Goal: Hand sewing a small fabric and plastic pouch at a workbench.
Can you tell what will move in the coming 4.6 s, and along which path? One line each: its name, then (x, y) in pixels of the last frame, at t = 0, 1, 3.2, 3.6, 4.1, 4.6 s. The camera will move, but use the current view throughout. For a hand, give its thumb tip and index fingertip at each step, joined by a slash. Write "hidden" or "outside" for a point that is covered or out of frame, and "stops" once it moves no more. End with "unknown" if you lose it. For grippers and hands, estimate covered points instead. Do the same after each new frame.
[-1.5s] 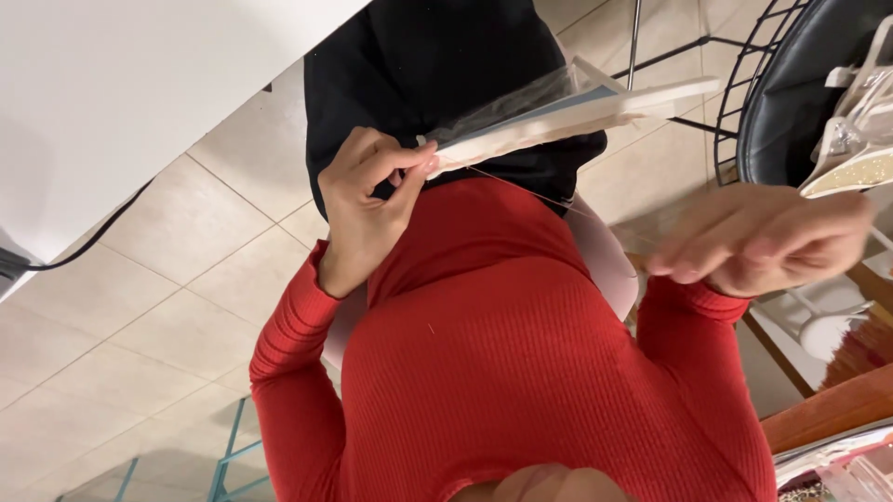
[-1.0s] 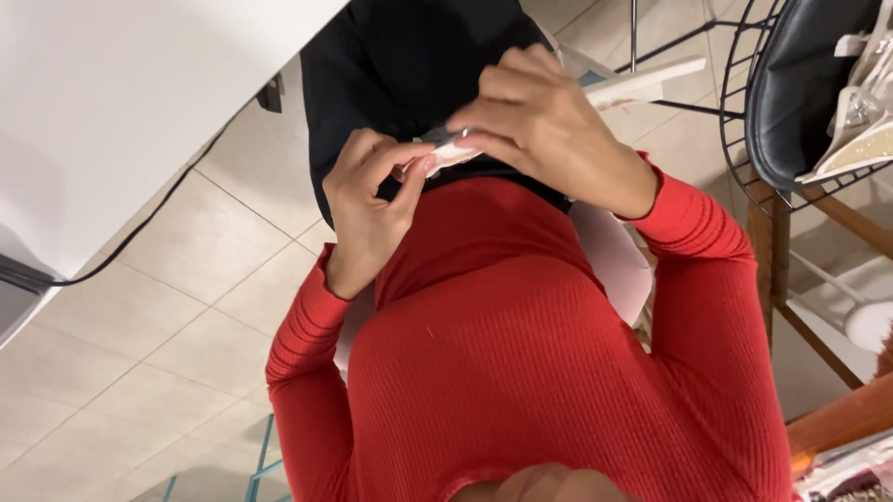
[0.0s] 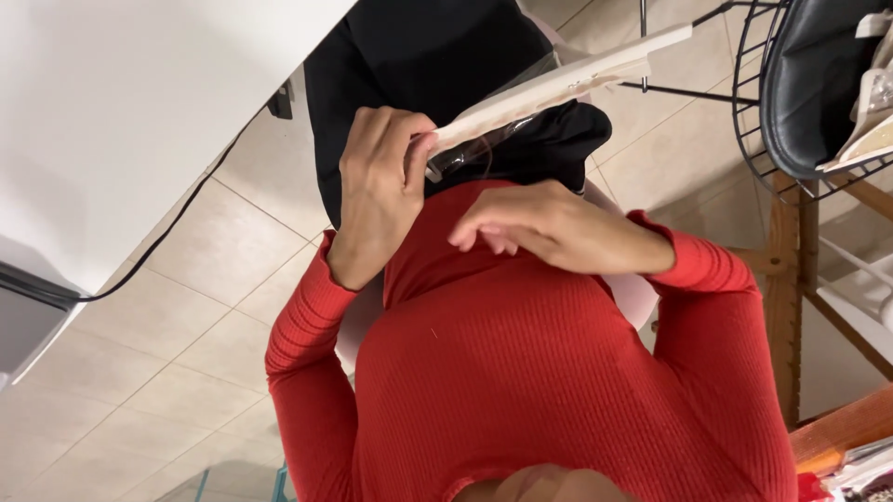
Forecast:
blue fabric and clear plastic pouch: (516, 109) (524, 101) (524, 119) (515, 122) (512, 122) (494, 132)
sewing needle with thread: (452, 145) (455, 152) hidden hidden hidden (562, 206)
left hand: (432, 128)/(431, 136) (442, 134)/(440, 135) (456, 170)/(460, 163) (455, 172)/(464, 165) (472, 163)/(468, 144) (466, 173)/(472, 172)
right hand: (498, 210)/(464, 226) (469, 164)/(450, 180) unknown

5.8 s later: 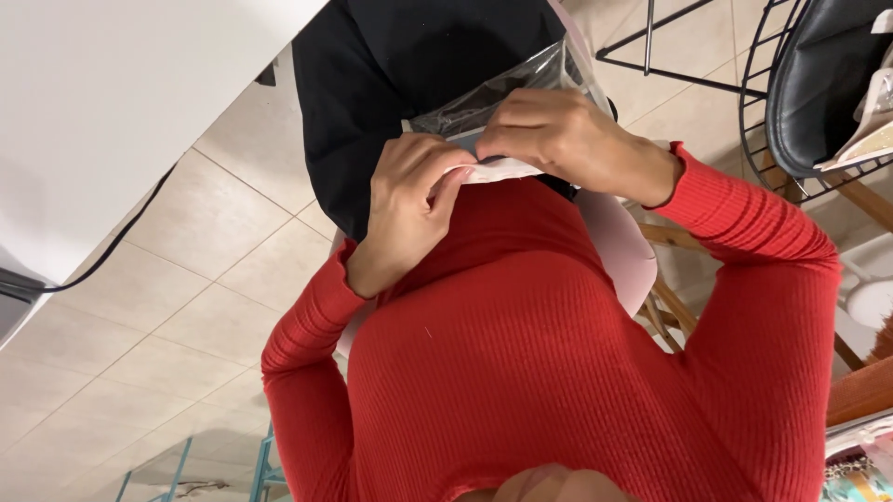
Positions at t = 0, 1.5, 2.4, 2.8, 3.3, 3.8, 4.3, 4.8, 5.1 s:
blue fabric and clear plastic pouch: (491, 123) (497, 100) (495, 112) (507, 104) (512, 96) (511, 95) (510, 114) (503, 115) (494, 119)
left hand: (468, 166)/(472, 161) (429, 113)/(431, 99) (478, 113)/(468, 110) (454, 113)/(454, 107) (456, 121)/(458, 114) (469, 124)/(478, 130) (485, 149)/(487, 142) (477, 147)/(486, 146) (476, 147)/(488, 140)
right hand: (496, 145)/(485, 150) (597, 212)/(612, 229) (477, 104)/(479, 97) (521, 121)/(490, 119) (481, 145)/(470, 154) (484, 141)/(472, 156) (499, 158)/(488, 180) (546, 158)/(544, 138) (490, 138)/(493, 128)

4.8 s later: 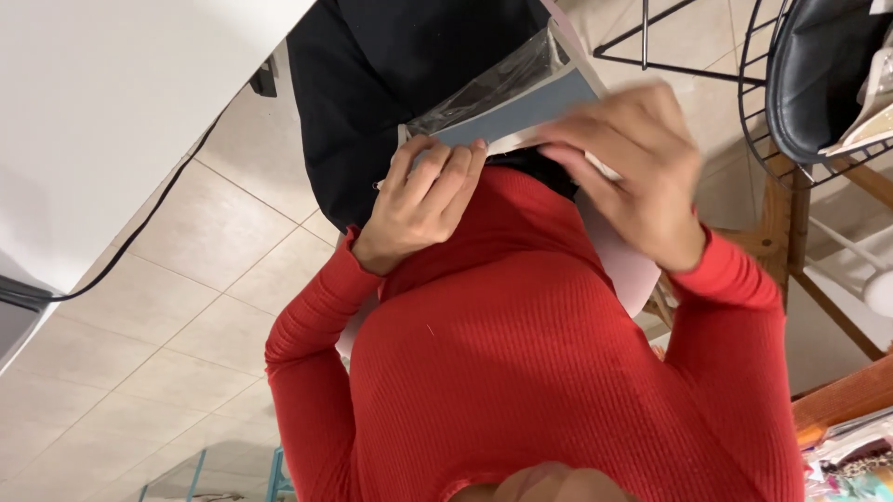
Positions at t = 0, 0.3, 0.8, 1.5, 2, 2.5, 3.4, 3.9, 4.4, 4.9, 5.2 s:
blue fabric and clear plastic pouch: (495, 112) (487, 116) (497, 125) (487, 115) (473, 131) (467, 146) (481, 136) (477, 133) (483, 118) (488, 95) (474, 92)
sewing needle with thread: hidden hidden hidden hidden (516, 121) (497, 170) (495, 159) hidden hidden hidden hidden
left hand: (471, 144)/(480, 142) (469, 144)/(481, 137) (460, 162)/(469, 156) (473, 148)/(469, 132) (481, 163)/(485, 159) (480, 178)/(484, 178) (486, 160)/(488, 160) (480, 159)/(481, 158) (470, 151)/(467, 147) (448, 118)/(445, 114) (448, 119)/(453, 111)
right hand: (539, 154)/(537, 133) (483, 135)/(485, 124) (633, 1)/(610, 17) (511, 126)/(520, 123) (535, 125)/(531, 118) (527, 144)/(503, 155) (512, 151)/(503, 152) (512, 143)/(503, 142) (480, 154)/(466, 158) (523, 212)/(529, 220) (501, 84)/(501, 83)

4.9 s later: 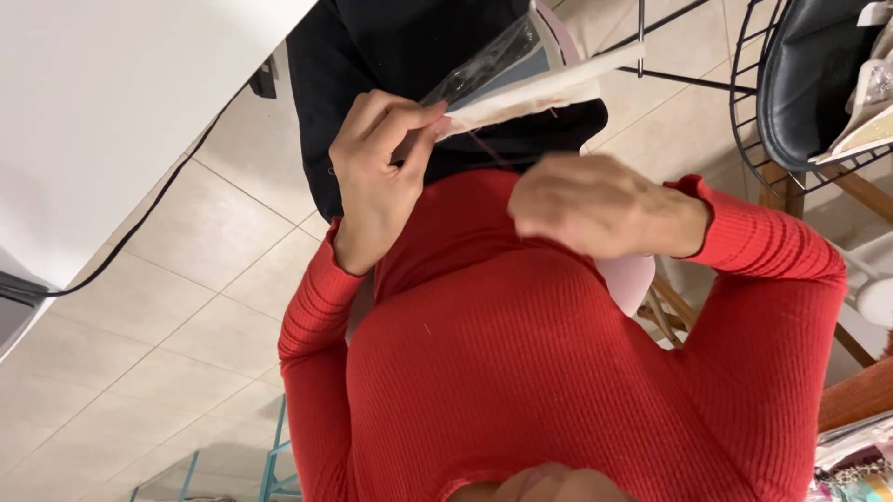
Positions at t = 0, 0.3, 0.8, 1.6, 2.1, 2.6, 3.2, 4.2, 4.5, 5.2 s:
blue fabric and clear plastic pouch: (486, 95) (471, 91) (462, 89) (470, 86) (471, 93) (476, 94) (472, 98) (463, 100) (457, 102) (473, 119)
left hand: (447, 118)/(443, 113) (447, 119)/(451, 110) (460, 109)/(466, 91) (454, 106)/(458, 100) (451, 110)/(454, 101) (455, 119)/(460, 108) (457, 124)/(462, 115) (477, 131)/(477, 129) (471, 128)/(481, 127) (493, 147)/(500, 139)
right hand: (520, 210)/(526, 217) (498, 84)/(498, 83) (495, 87)/(490, 84) (505, 173)/(484, 148) (489, 155)/(487, 137) (481, 141)/(484, 150) (479, 143)/(484, 152) (482, 144)/(485, 143) (486, 153)/(491, 138) (536, 132)/(533, 115)

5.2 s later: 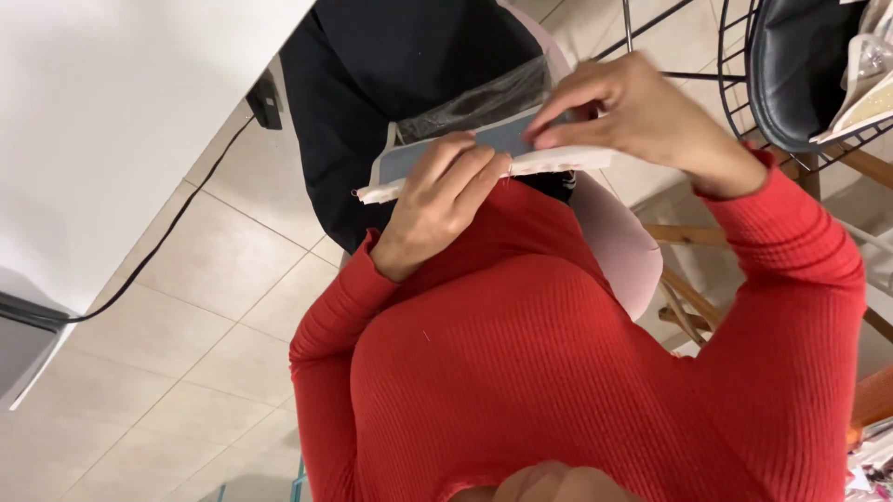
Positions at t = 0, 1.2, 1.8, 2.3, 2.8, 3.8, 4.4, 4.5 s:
blue fabric and clear plastic pouch: (477, 137) (463, 126) (449, 134) (448, 160) (441, 171) (441, 162) (442, 152) (447, 153)
sewing needle with thread: hidden hidden hidden (514, 163) (505, 193) (496, 182) hidden hidden
left hand: (498, 162)/(505, 155) (475, 151)/(494, 138) (486, 151)/(501, 148) (488, 189)/(501, 190) (490, 200)/(496, 204) (484, 181)/(487, 186) (486, 172)/(487, 174) (486, 173)/(485, 171)
right hand: (540, 145)/(536, 128) (534, 132)/(537, 128) (521, 153)/(523, 150) (523, 157)/(525, 153) (511, 163)/(510, 171) (500, 157)/(506, 163) (507, 155)/(499, 153) (524, 106)/(500, 107)

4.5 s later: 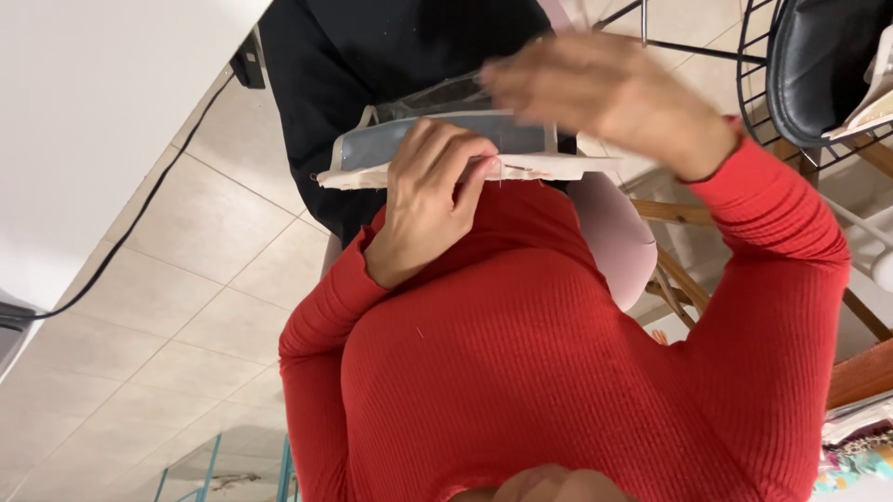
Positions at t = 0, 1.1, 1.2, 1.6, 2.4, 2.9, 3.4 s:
blue fabric and clear plastic pouch: (449, 132) (452, 101) (451, 92) (461, 73) (483, 68) (485, 73) (462, 101)
left hand: (489, 155)/(490, 153) (469, 115)/(474, 110) (473, 114)/(479, 100) (479, 76)/(485, 65) (484, 91)/(481, 76) (484, 96)/(483, 81) (498, 116)/(510, 112)
right hand: (533, 85)/(508, 84) (550, 150)/(537, 147) (547, 132)/(552, 127) (505, 120)/(513, 112) (501, 120)/(509, 128) (501, 124)/(508, 130) (522, 135)/(524, 133)

